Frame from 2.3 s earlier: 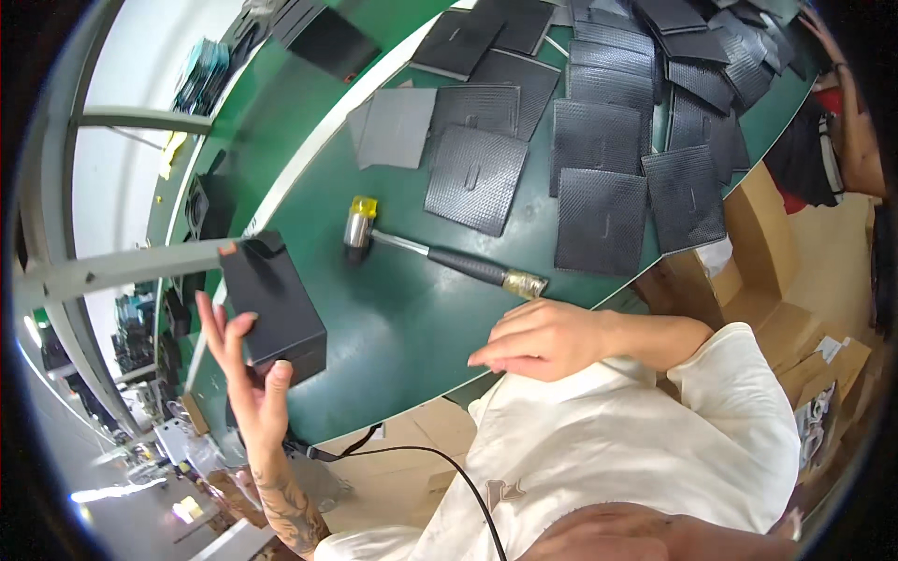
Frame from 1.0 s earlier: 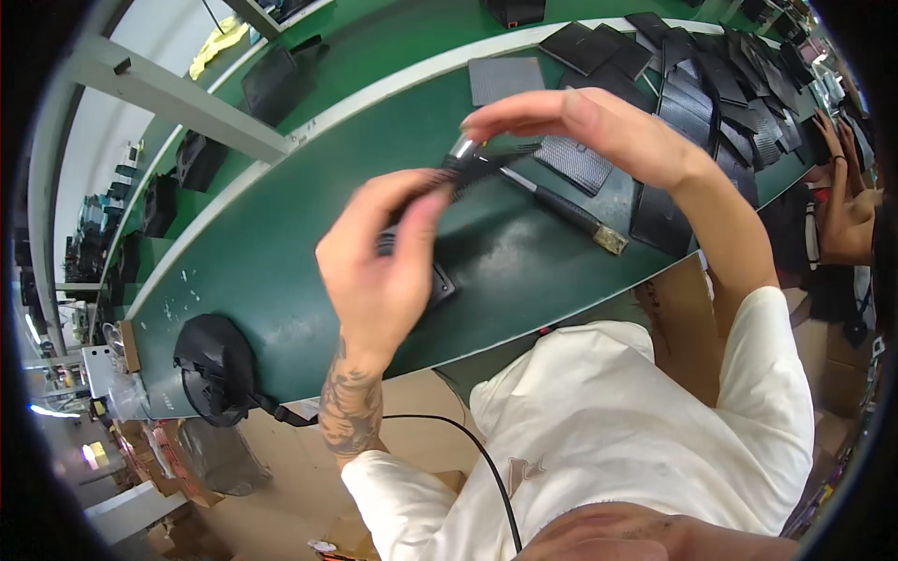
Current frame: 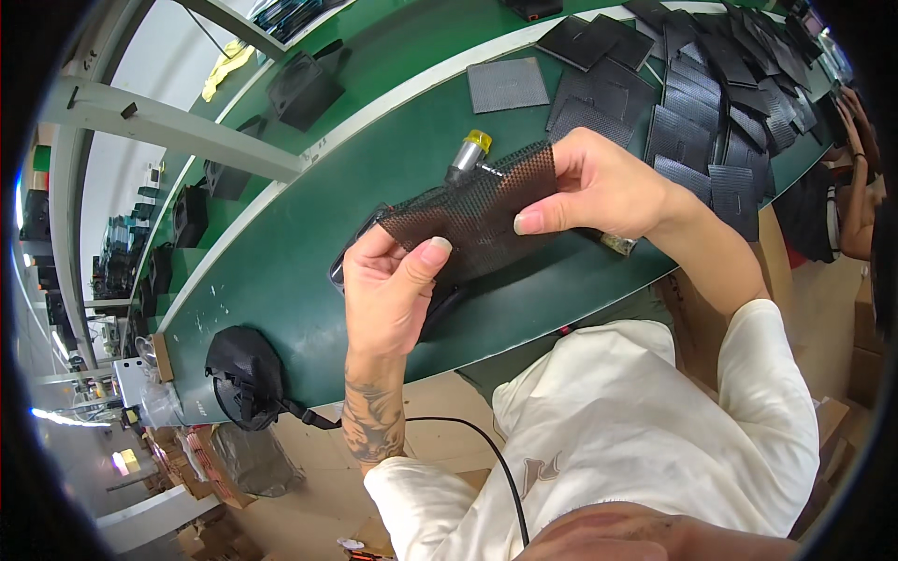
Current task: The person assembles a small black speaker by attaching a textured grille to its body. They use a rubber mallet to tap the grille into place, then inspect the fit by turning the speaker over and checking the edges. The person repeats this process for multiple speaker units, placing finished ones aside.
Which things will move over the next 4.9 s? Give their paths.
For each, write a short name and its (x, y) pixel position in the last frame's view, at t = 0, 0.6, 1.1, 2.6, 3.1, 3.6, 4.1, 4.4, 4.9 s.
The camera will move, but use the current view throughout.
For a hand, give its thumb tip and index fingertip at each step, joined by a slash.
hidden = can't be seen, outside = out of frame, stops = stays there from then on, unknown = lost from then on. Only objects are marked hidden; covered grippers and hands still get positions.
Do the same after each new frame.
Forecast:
small black speaker body: (400, 273) (400, 273) (401, 284) (396, 289) (402, 288) (402, 290) (411, 291) (411, 288) (407, 281)
black mesh grille: (470, 213) (377, 240) (405, 284) (392, 292) (400, 293) (397, 294) (408, 293) (410, 292) (413, 280)
left hand: (436, 247)/(433, 204) (330, 248)/(345, 211) (318, 325)/(317, 286) (346, 317)/(343, 267) (351, 315)/(346, 267) (343, 313)/(344, 265) (336, 272)/(336, 246) (337, 270)/(338, 243) (364, 301)/(342, 281)
right hand: (520, 230)/(493, 211) (416, 219)/(343, 173) (449, 261)/(357, 270) (421, 311)/(368, 297) (425, 309)/(377, 298) (428, 309)/(378, 306) (434, 309)/(384, 307) (433, 291)/(383, 294) (453, 316)/(443, 198)

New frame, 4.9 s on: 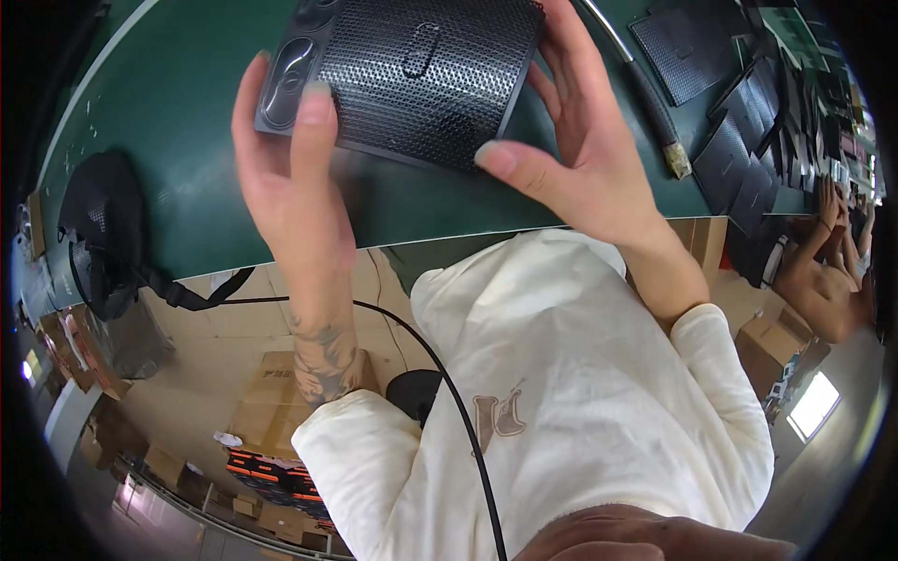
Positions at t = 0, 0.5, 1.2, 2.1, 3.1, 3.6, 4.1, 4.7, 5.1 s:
small black speaker body: (404, 77) (373, 66) (404, 36) (391, 45) (412, 43) (436, 41) (414, 39) (378, 32) (373, 28)
black mesh grille: (424, 77) (391, 61) (446, 101) (426, 85) (454, 71) (473, 65) (425, 96) (373, 39) (360, 35)
left hand: (313, 90)/(274, 61) (294, 129)/(261, 95) (348, 102)/(220, 68) (410, 109)/(277, 14) (408, 100)/outside (420, 77)/outside (377, 66)/outside outside outside
right hand: (481, 157)/outside (480, 139)/outside (505, 67)/outside (481, 23)/outside (494, 41)/outside (532, 52)/outside (460, 87)/outside outside (446, 8)/outside

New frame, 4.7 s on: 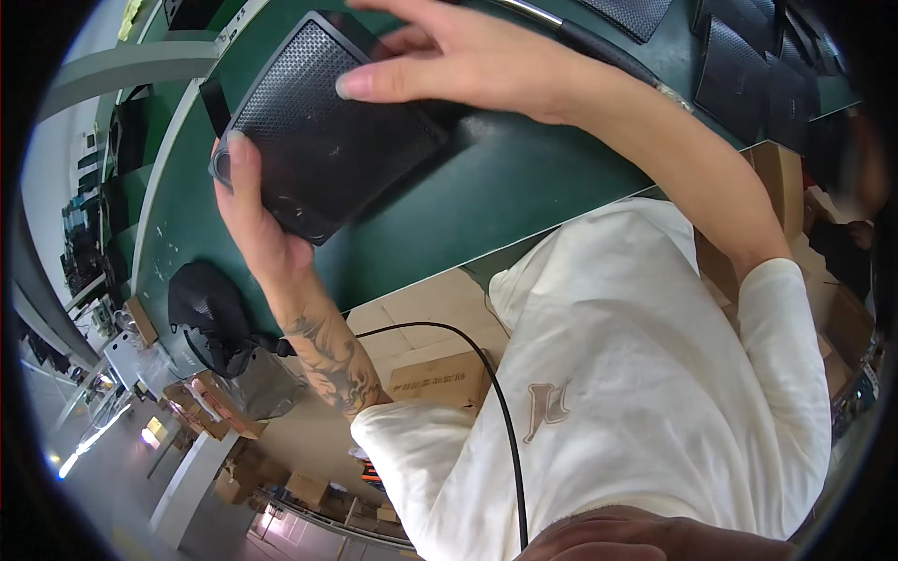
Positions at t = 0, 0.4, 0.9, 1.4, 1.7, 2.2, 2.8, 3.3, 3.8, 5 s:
small black speaker body: (330, 133) (325, 131) (305, 123) (349, 121) (330, 133) (330, 153) (357, 145) (456, 187) (454, 174) (451, 187)
black mesh grille: (330, 140) (319, 142) (285, 141) (357, 206) (356, 196) (334, 215) (370, 200) (441, 193) (439, 184) (439, 196)
yellow-tipped rubber mallet: (572, 31) (572, 31) (572, 31) (572, 31) (572, 31) (572, 31) hidden hidden (536, 17) (475, 83)
left hand: (233, 140)/(250, 115) (227, 148)/(245, 116) (208, 166)/(226, 125) (341, 225)/(207, 141) (303, 213)/(208, 139) (284, 245)/(209, 145) (337, 278)/(244, 145) (351, 163)/(352, 126) (378, 195)/(332, 147) (376, 195)/(334, 154)
right hand: (340, 97)/(352, 20) (343, 111)/(348, 26) (361, 140)/(333, 34) (406, 175)/outside (412, 179)/(304, 23) (387, 199)/(272, 90) (436, 180)/(301, 63) (387, 91)/(371, 62) (522, 9)/outside (479, 59)/(428, 64)

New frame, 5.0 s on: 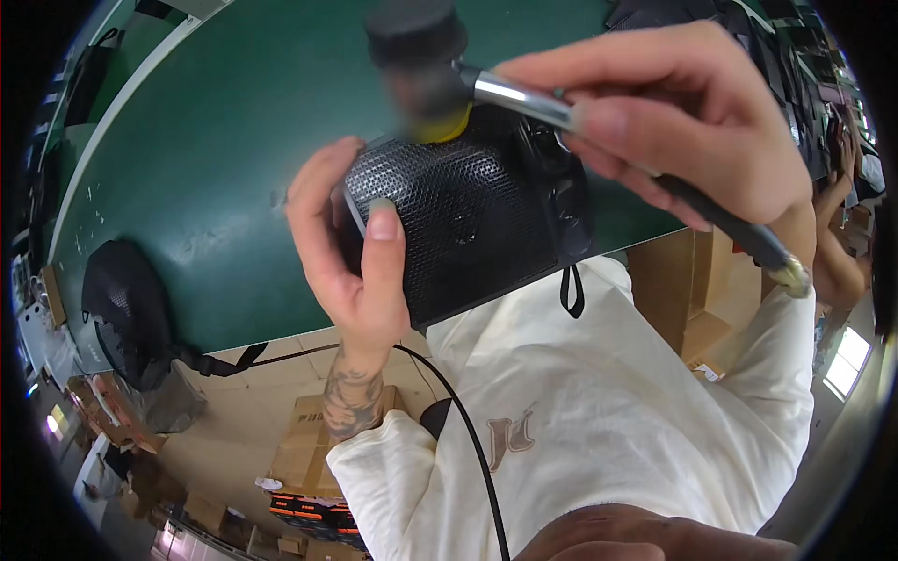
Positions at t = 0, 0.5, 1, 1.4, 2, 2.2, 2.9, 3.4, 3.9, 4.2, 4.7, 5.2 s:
small black speaker body: (467, 217) (472, 209) (472, 204) (514, 203) (523, 198) (506, 150) (488, 157) (525, 135) (528, 148) (539, 153) (535, 142) (539, 145)
black mesh grille: (452, 224) (462, 213) (458, 208) (499, 206) (510, 209) (490, 202) (554, 226) (567, 205) (549, 209) (541, 216) (538, 205) (536, 223)
yellow-tipped rubber mallet: (610, 137) (600, 127) (585, 75) (622, 102) (700, 130) (733, 146) (653, 265) (654, 282) (628, 288) (615, 293) (617, 262) (597, 301)
left hand: (380, 207)/(342, 147) (393, 203)/(338, 136) (471, 252)/(354, 134) (482, 261)/(342, 112) (474, 274)/(378, 150) (478, 239)/(322, 137) (500, 240)/(393, 100) (480, 230)/(455, 183) (480, 226)/(458, 173) (481, 222)/(460, 170) (479, 226)/(447, 158) (472, 220)/(395, 99)
right hand: (597, 113)/(517, 89) (567, 59)/(474, 64) (553, 46)/(492, 28) (574, 84)/(490, 46) (681, 104)/(623, 19) (714, 176)/(647, 10) (645, 306)/(611, 217) (660, 283)/(594, 242) (643, 277)/(563, 237) (647, 287)/(565, 251) (639, 279)/(566, 226) (622, 288)/(546, 243)

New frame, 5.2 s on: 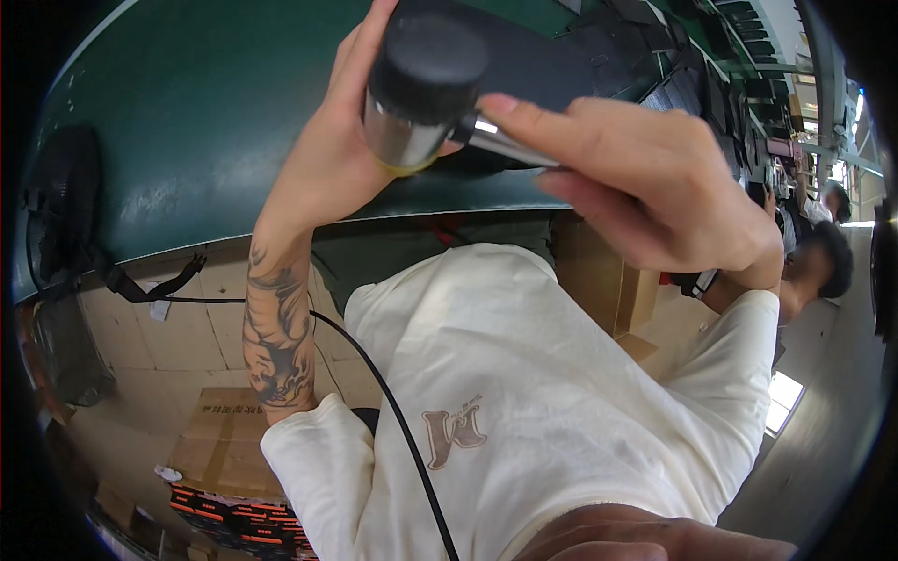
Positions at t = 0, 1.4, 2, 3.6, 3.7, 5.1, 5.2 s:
small black speaker body: (498, 87) (446, 102) (455, 116) (433, 53) (434, 52) (427, 60) (428, 58)
black mesh grille: (484, 157) (434, 103) (441, 119) (415, 104) stops
yellow-tipped rubber mallet: (554, 157) outside outside hidden hidden hidden hidden
left hand: (423, 150)/(388, 28) (413, 55)/(375, 19) (422, 70)/(380, 30) (315, 75)/(314, 5) (317, 75)/(316, 4) (290, 101)/(310, 19) (292, 100)/(309, 21)
right hand: (571, 182)/(508, 105) outside outside outside outside (499, 14)/(479, 1) (496, 12)/outside

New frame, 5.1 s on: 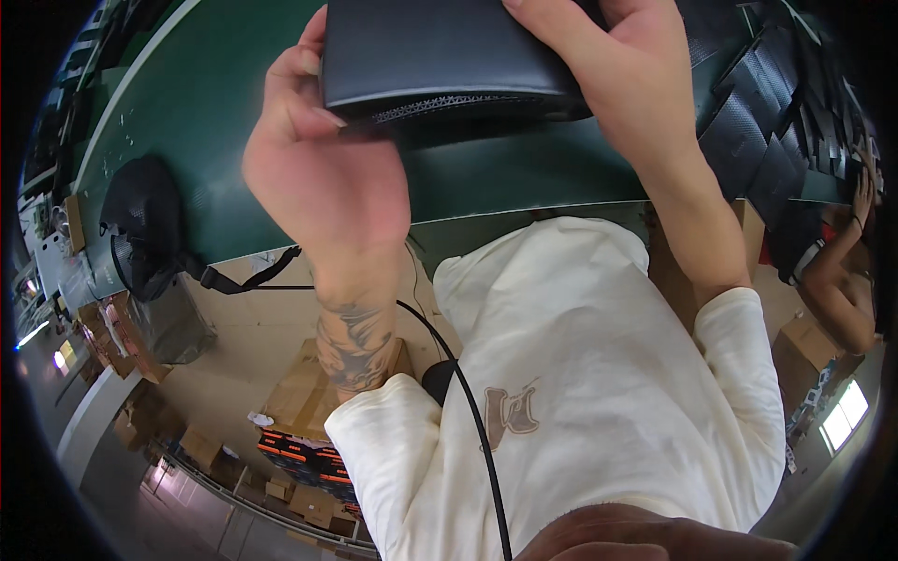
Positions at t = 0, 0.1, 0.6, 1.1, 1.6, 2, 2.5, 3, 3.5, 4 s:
small black speaker body: (452, 59) (454, 55) (459, 43) (468, 41) (468, 41) (512, 39) (516, 40) (506, 43) stops
black mesh grille: (449, 115) (450, 114) (451, 100) (459, 100) (459, 100) (516, 92) (530, 85) (524, 84) (529, 83) (520, 80)
yellow-tipped rubber mallet: hidden hidden hidden hidden outside outside (624, 28) (582, 63) (600, 65) (586, 50)
left hand: (306, 151)/(291, 72) (309, 147)/(296, 68) (342, 121)/(304, 80) (384, 130)/(331, 98) (449, 163)/(276, 16) (470, 116)/outside (465, 113)/(431, 42) (459, 117)/(428, 47) (462, 111)/(429, 49) (457, 111)/(422, 38)
right hand: outside outside outside outside outside (704, 13)/outside (609, 54)/outside (615, 72)/(537, 3) (613, 85)/(545, 12) (596, 84)/(545, 0)

